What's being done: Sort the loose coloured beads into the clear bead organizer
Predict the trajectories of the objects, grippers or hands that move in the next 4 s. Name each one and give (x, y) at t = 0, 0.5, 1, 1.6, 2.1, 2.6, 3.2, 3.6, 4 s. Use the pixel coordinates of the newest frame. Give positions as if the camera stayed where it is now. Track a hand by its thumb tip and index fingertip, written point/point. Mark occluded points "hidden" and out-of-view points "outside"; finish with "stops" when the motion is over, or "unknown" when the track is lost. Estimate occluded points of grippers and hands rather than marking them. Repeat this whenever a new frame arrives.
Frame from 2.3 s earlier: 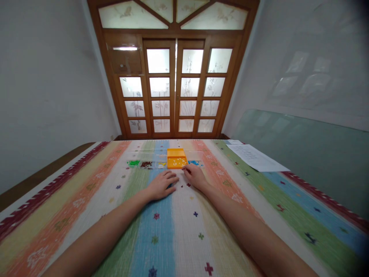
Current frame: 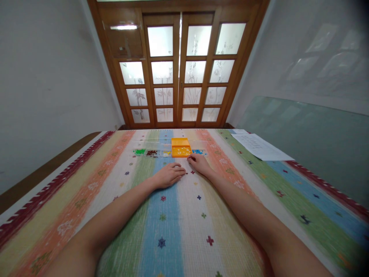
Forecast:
left hand: (182, 177)/(188, 174) (183, 179)/(190, 176) (184, 180)/(191, 176) (170, 160)/(176, 156) (152, 150)/(155, 147) (167, 160)/(170, 159) (172, 170)/(175, 169) stops
right hand: (190, 159)/(188, 160) (189, 159)/(188, 160) (189, 159)/(187, 161) (189, 159)/(188, 161) (187, 161)/(185, 163) (179, 171)/(177, 172) (181, 169)/(180, 170) (181, 172)/(179, 171) (185, 161)/(185, 163)

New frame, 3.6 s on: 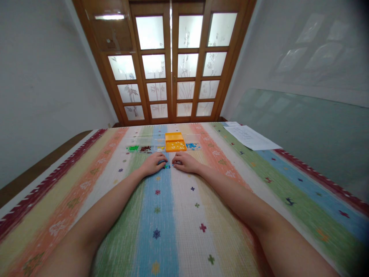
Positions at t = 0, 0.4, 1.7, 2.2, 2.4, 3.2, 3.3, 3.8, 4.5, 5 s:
right hand: (175, 166)/(173, 165) (179, 155)/(179, 156) (173, 166)/(171, 167) (172, 168)/(171, 168) (174, 164)/(172, 163) (191, 146)/(189, 145) (188, 148)/(186, 147) (186, 151)/(183, 150) stops

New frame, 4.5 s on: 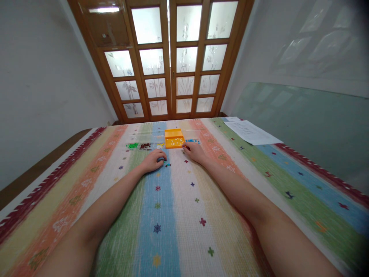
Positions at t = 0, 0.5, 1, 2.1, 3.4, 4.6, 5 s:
left hand: (162, 162)/(167, 162) (165, 162)/(167, 163) (165, 162)/(166, 162) (150, 149)/(152, 149) (164, 159)/(166, 161) (172, 164)/(173, 164) (155, 150)/(156, 149)
right hand: (184, 148)/(182, 148) (184, 148)/(182, 149) (184, 148)/(182, 149) (172, 162)/(169, 161) (187, 142)/(186, 143) (185, 146)/(182, 145) (180, 151)/(178, 151)

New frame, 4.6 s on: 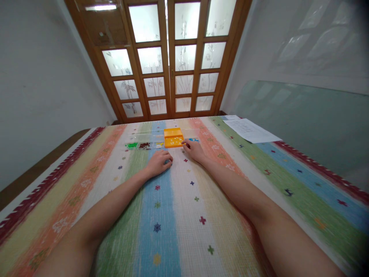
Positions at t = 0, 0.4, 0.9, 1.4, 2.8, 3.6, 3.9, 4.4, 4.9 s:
small green bead: (166, 164) (166, 164) (166, 164) (166, 164) (166, 163) (147, 145) (132, 144) hidden hidden
small blue bead: hidden (171, 163) (171, 163) (171, 163) (190, 140) hidden hidden hidden hidden
left hand: (171, 163)/(172, 163) (155, 150)/(156, 149) (145, 144)/(145, 143) (146, 145)/(146, 141) (165, 162)/(167, 163) (147, 146)/(147, 146) (132, 144)/(132, 143) (145, 147)/(148, 146) (162, 163)/(161, 162)
right hand: (185, 145)/(182, 144) (180, 150)/(177, 150) (177, 153)/(175, 154) (174, 160)/(172, 160) (191, 141)/(191, 142) (186, 146)/(184, 146) (185, 146)/(184, 147) (185, 147)/(184, 148) (183, 148)/(182, 149)

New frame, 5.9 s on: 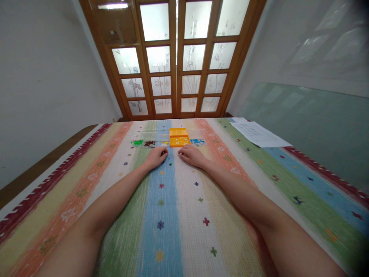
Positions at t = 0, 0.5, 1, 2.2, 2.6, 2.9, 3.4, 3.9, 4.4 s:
left hand: (167, 154)/(168, 155) (160, 150)/(161, 152) (161, 151)/(162, 152) (161, 147)/(161, 147) (156, 145)/(155, 146) (154, 156)/(156, 155) (154, 153)/(155, 153) (153, 150)/(154, 150) (135, 141)/(135, 139)
right hand: (181, 155)/(178, 154) (172, 163)/(166, 157) (172, 159)/(166, 156) (192, 142)/(189, 143) (189, 144)/(187, 145) stops

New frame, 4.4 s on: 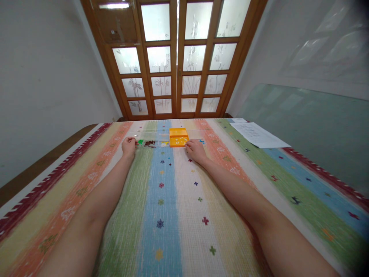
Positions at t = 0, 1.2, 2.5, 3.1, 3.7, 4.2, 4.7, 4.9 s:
small dark brown bead: (170, 164) (170, 163) (150, 143) hidden hidden hidden hidden hidden
left hand: (135, 140)/(135, 139) (170, 164)/(169, 164) (150, 145)/(151, 145) (150, 145)/(151, 145) (161, 150)/(163, 148) (164, 154)/(168, 148) stops
right hand: (187, 146)/(185, 147) (176, 159)/(173, 158) (176, 158)/(173, 159) (195, 141)/(193, 138) (195, 139)/(195, 134) (195, 140)/(194, 137) (194, 140)/(192, 134) (193, 140)/(192, 134)

